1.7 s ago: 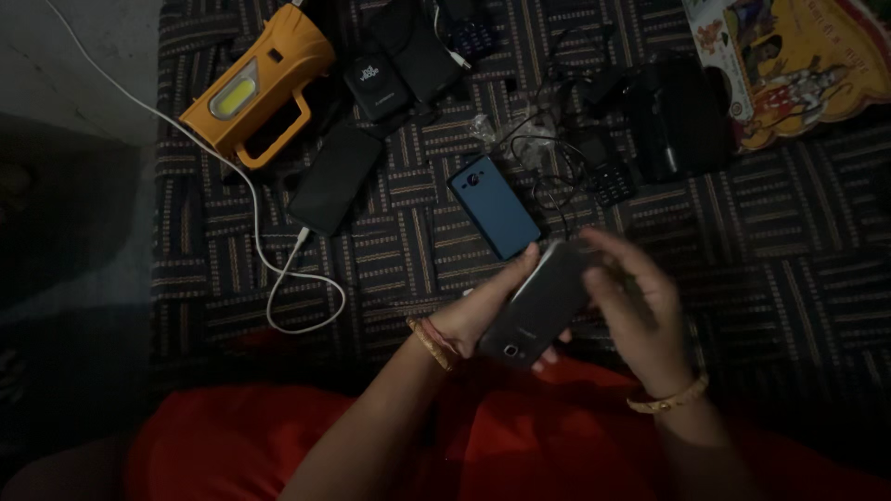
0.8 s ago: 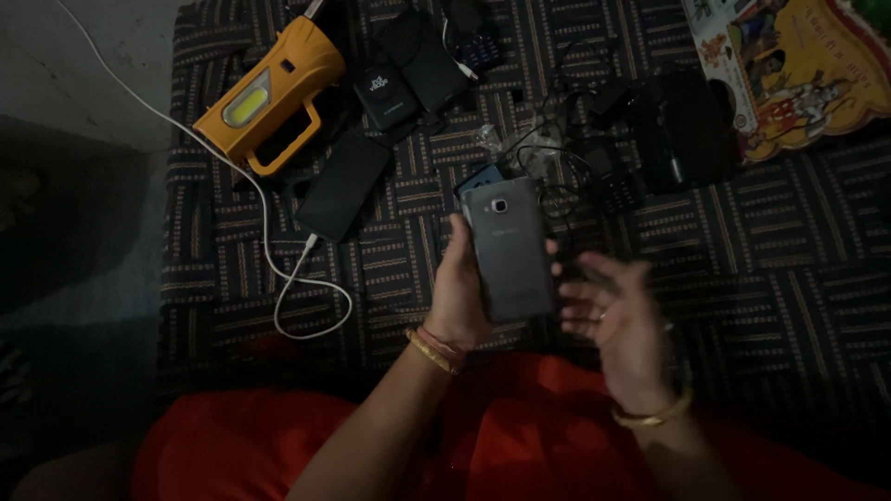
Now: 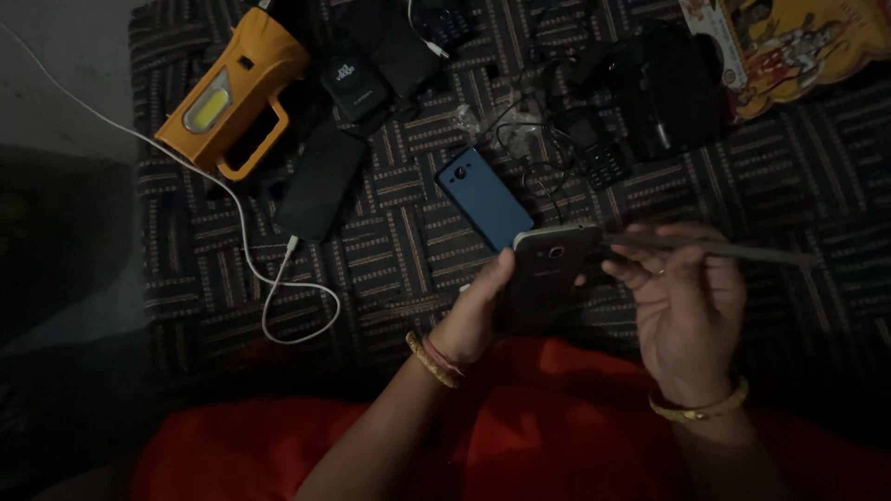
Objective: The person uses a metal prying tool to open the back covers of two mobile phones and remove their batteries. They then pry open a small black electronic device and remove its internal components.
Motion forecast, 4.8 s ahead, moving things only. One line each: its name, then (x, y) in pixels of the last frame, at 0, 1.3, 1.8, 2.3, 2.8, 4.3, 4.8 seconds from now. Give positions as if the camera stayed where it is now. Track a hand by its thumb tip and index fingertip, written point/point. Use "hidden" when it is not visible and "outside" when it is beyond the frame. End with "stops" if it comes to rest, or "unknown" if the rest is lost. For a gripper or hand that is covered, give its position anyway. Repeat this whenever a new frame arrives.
Samsung smartphone: (546, 278) (561, 299) (539, 286) (538, 306) (536, 309) (470, 265) (473, 253)
gray phone back cover: (546, 281) (561, 301) (539, 286) (538, 306) (536, 309) hidden hidden
long metal tweezers: (710, 248) (720, 244) (659, 277) (690, 288) (693, 296) (640, 314) (650, 341)
left hand: (503, 246)/(562, 256) (533, 270)/(583, 296) (490, 240)/(553, 250) (549, 293)/(570, 275) (562, 301)/(574, 284) (444, 230)/(488, 243) (501, 251)/(463, 213)
right hand: (686, 245)/(661, 229) (692, 250)/(661, 255) (625, 293)/(596, 282) (619, 271)/(626, 256) (610, 273)/(624, 263) (568, 306)/(566, 289) (572, 307)/(576, 293)

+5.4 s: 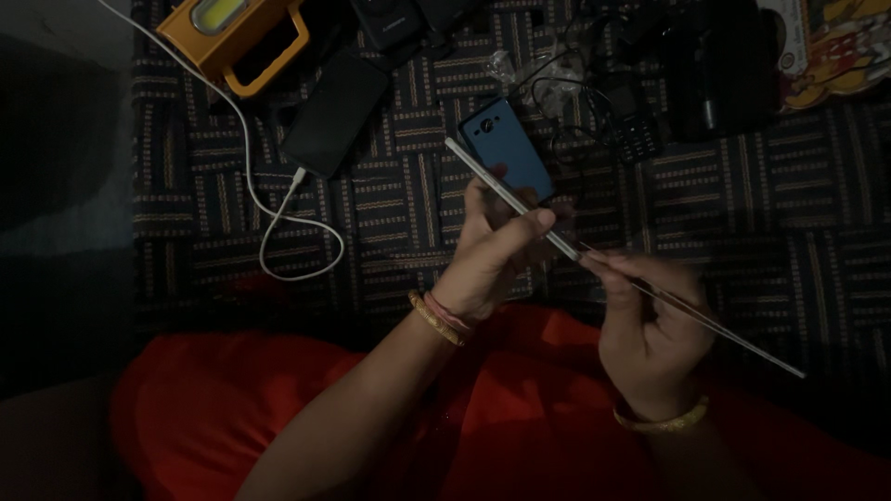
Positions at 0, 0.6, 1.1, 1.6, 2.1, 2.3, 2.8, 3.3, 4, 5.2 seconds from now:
long metal tweezers: (691, 310) (693, 322) (717, 300) (691, 262) (681, 322) (687, 335) (694, 314) (682, 332) (663, 342) (690, 307)
left hand: (544, 216)/(504, 162) (545, 221)/(507, 164) (518, 194)/(520, 168) (502, 196)/(535, 180) (496, 196)/(545, 182) (503, 199)/(547, 192) (485, 188)/(542, 180) (480, 187)/(547, 181) (474, 188)/(542, 185) (510, 192)/(536, 172)
right hand: (610, 268)/(618, 254) (619, 267)/(625, 255) (634, 267)/(637, 253) (661, 261)/(649, 241) (602, 286)/(611, 266) (609, 280)/(622, 268) (614, 288)/(626, 264) (601, 289)/(620, 273) (595, 303)/(607, 285) (642, 289)/(639, 269)

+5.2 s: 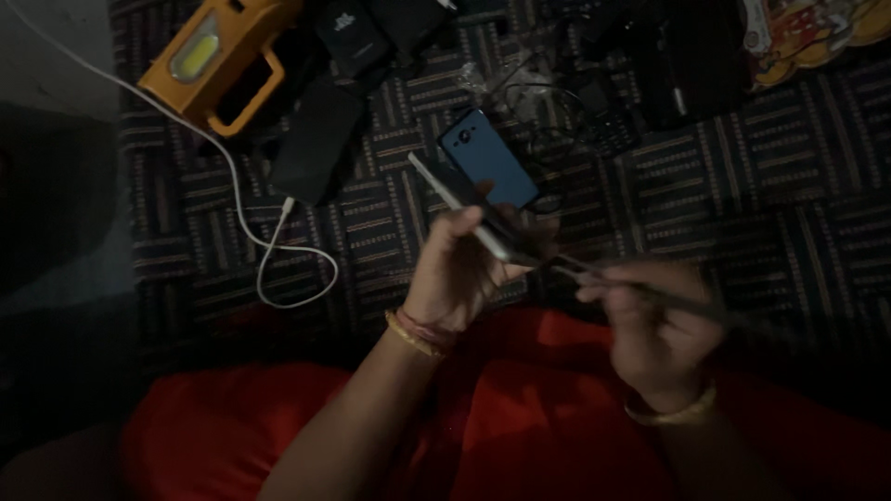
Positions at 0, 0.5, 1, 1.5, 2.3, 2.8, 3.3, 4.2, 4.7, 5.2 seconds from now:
Samsung smartphone: (473, 210) (514, 230) (525, 234) (528, 242) (530, 239) (492, 212) (489, 209) (494, 214) (481, 210) (472, 207)
gray phone back cover: hidden hidden hidden (605, 201) (567, 215) (518, 192) (501, 177) (569, 152) (603, 161) (548, 213)
long metal tweezers: (660, 296) (672, 282) (653, 293) (707, 276) (678, 283) (665, 234) (656, 202) stops
left hand: (475, 203)/(504, 179) (549, 264)/(493, 179) (555, 274)/(511, 187) (569, 289)/(517, 190) (565, 278)/(519, 187) (514, 214)/(501, 185) (507, 219)/(513, 176) (487, 209)/(532, 189) (420, 182)/(500, 162) (418, 181)/(488, 163)
right hand: (613, 283)/(610, 263) (612, 266)/(605, 240) (588, 272)/(587, 248) (638, 234)/(632, 217) (618, 258)/(613, 237) (670, 190)/(637, 210) (638, 201)/(619, 200) (611, 216)/(594, 201) (624, 211)/(613, 201) (595, 216)/(594, 203)

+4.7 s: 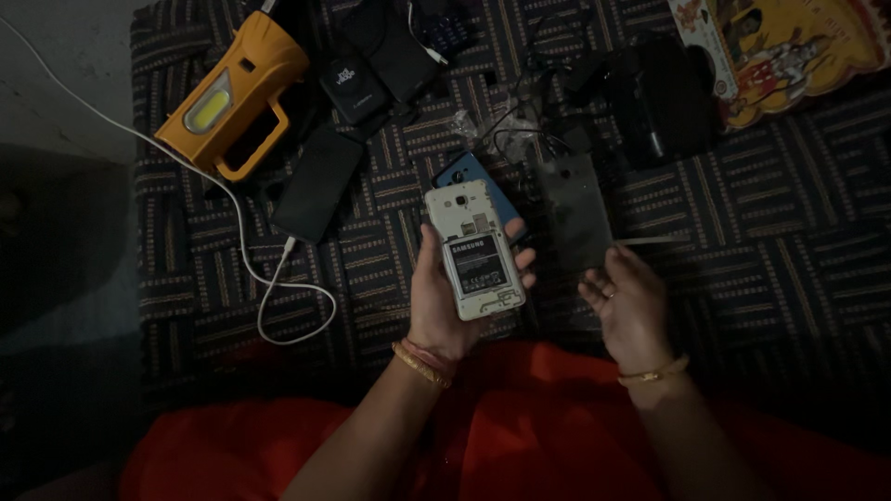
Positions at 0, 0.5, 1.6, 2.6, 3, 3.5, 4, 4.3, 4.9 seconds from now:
Samsung smartphone: (475, 249) (467, 246) (446, 239) (445, 240) (445, 243) (477, 251) (519, 272) (533, 279) (545, 286)
gray phone back cover: (576, 213) (531, 258) (531, 258) (629, 239) (627, 219) stops
long metal tweezers: (643, 241) (643, 241) (560, 256) (721, 235) (598, 267) (667, 237) (629, 283) (619, 311) (630, 309)
left hand: (418, 223)/(492, 204) (416, 222)/(481, 205) (393, 221)/(456, 201) (395, 219)/(452, 201) (395, 225)/(451, 205) (428, 220)/(496, 206) (475, 235)/(546, 251) (496, 247)/(554, 265) (507, 260)/(558, 279)
right hand: (610, 248)/(600, 239) (583, 253)/(583, 240) (557, 279)/(552, 264) (700, 217)/(677, 231) (583, 269)/(598, 315) (656, 212)/(607, 246) (573, 284)/(558, 264) (565, 299)/(555, 288) (574, 290)/(564, 286)

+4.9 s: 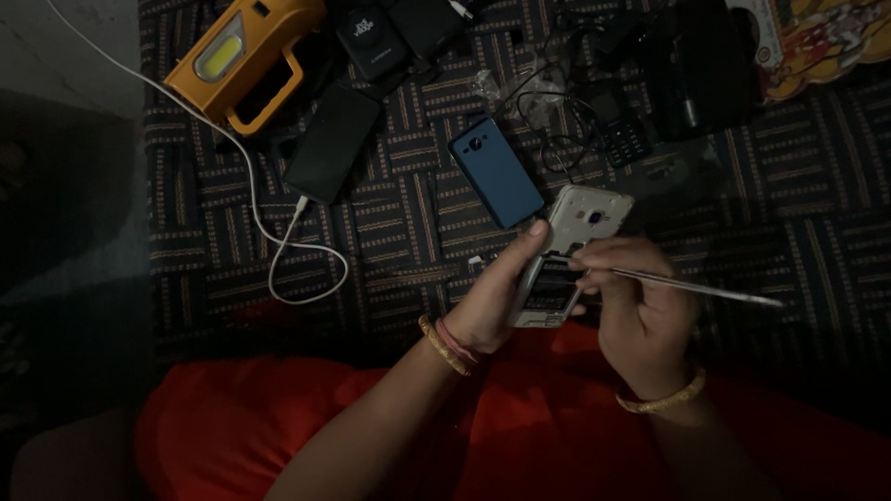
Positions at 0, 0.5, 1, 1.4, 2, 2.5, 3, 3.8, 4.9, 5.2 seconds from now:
Samsung smartphone: (568, 256) (570, 261) (566, 264) (566, 267) (547, 244) (550, 245) (555, 254) (553, 254) (560, 269) (542, 233)
long metal tweezers: (665, 281) (668, 267) (662, 243) (656, 236) (709, 230) (685, 252) (687, 223) (648, 215) (656, 213) (654, 227)
left hand: (530, 227)/(582, 250) (539, 229)/(588, 256) (547, 231)/(586, 255) (543, 233)/(582, 260) (501, 203)/(576, 218) (505, 205)/(577, 222) (516, 215)/(579, 235) (515, 214)/(579, 237) (533, 227)/(585, 247) (497, 191)/(574, 217)
right hand: (601, 261)/(590, 256) (604, 261)/(595, 254) (599, 256)/(588, 250) (598, 251)/(586, 253) (634, 234)/(622, 233) (614, 241)/(604, 242) (617, 237)/(607, 239) (597, 251)/(585, 260) (608, 236)/(597, 248) (604, 241)/(587, 240)

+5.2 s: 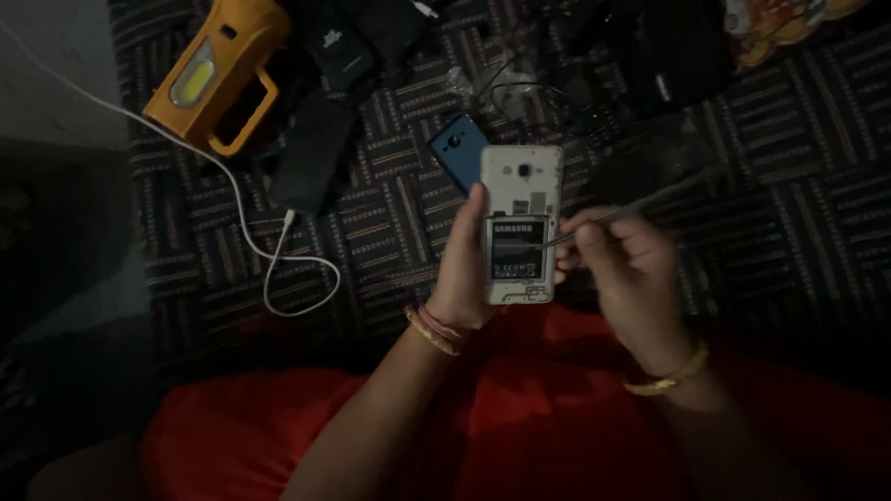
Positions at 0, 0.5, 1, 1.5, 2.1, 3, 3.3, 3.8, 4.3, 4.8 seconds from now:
Samsung smartphone: (521, 224) (486, 219) (487, 218) (485, 216) (480, 216) (471, 209) (477, 209) (483, 218) (479, 218) (491, 218)
long metal tweezers: (629, 209) (631, 253) (603, 267) (588, 295) (559, 301) (571, 292) (573, 291) (549, 346) (591, 279) (580, 285)
left hand: (472, 186)/(552, 205) (431, 188)/(508, 172) (431, 187)/(507, 172) (433, 188)/(507, 175) (426, 191)/(502, 178) (414, 184)/(490, 169) (423, 182)/(494, 170) (427, 195)/(498, 180) (425, 189)/(499, 180) (443, 186)/(510, 189)
right hand: (581, 227)/(565, 228) (554, 259)/(552, 251) (536, 266)/(541, 259) (527, 274)/(530, 273) (517, 276)/(515, 286) (519, 293)/(517, 276) (508, 292)/(506, 275) (497, 295)/(495, 296) (520, 284)/(517, 267) (510, 290)/(508, 278)

